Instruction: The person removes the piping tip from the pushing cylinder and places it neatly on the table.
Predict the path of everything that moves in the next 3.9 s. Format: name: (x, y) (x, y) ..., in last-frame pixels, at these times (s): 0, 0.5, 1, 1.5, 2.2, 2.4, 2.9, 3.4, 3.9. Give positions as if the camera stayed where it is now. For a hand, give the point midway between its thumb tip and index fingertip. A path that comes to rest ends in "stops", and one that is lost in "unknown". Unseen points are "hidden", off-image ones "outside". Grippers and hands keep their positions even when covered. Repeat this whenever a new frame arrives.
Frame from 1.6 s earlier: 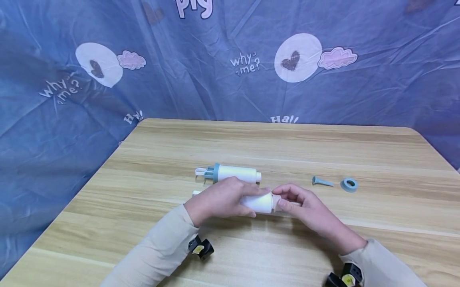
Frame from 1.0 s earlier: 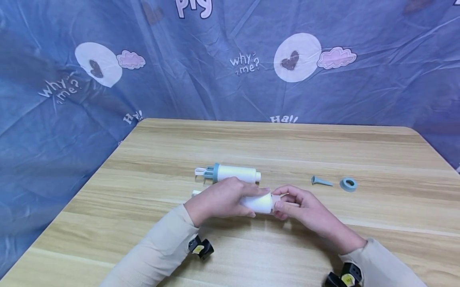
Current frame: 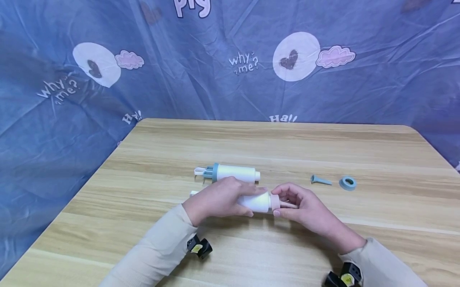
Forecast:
white piping cylinder with pink collar: (242, 201) (236, 200) (232, 199) (230, 200) (230, 200) (229, 200) (229, 199) (223, 193) (223, 193)
left hand: (264, 205) (258, 204) (251, 203) (250, 203) (249, 204) (248, 203) (249, 202) (264, 203) (275, 204)

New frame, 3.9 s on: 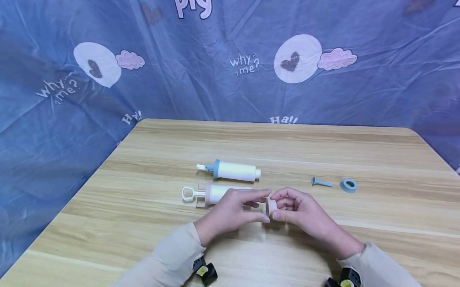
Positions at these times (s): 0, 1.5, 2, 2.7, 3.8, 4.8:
pink screw ring: (271, 207) (260, 202) (259, 200) (265, 206) (269, 207) (270, 205)
pink piping tip: hidden (270, 207) (270, 203) (265, 206) (260, 206) (260, 205)
left hand: (276, 207) (264, 203) (263, 201) (270, 207) (272, 208) (274, 206)

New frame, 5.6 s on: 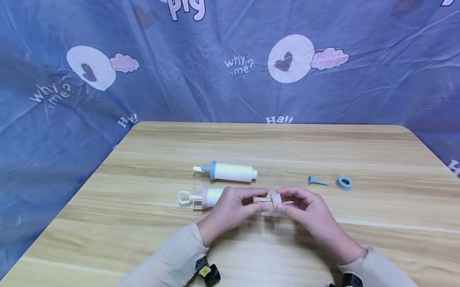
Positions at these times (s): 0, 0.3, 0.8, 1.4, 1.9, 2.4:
pink screw ring: (276, 200) (286, 200) (316, 194) (348, 197) (356, 201) (356, 202)
pink piping tip: (262, 199) (267, 198) (287, 200) (309, 201) (323, 200) (325, 203)
left hand: (274, 201) (277, 200) (298, 203) (320, 204) (335, 204) (337, 206)
right hand: (283, 202) (294, 199) (326, 194) (352, 194) (359, 198) (359, 201)

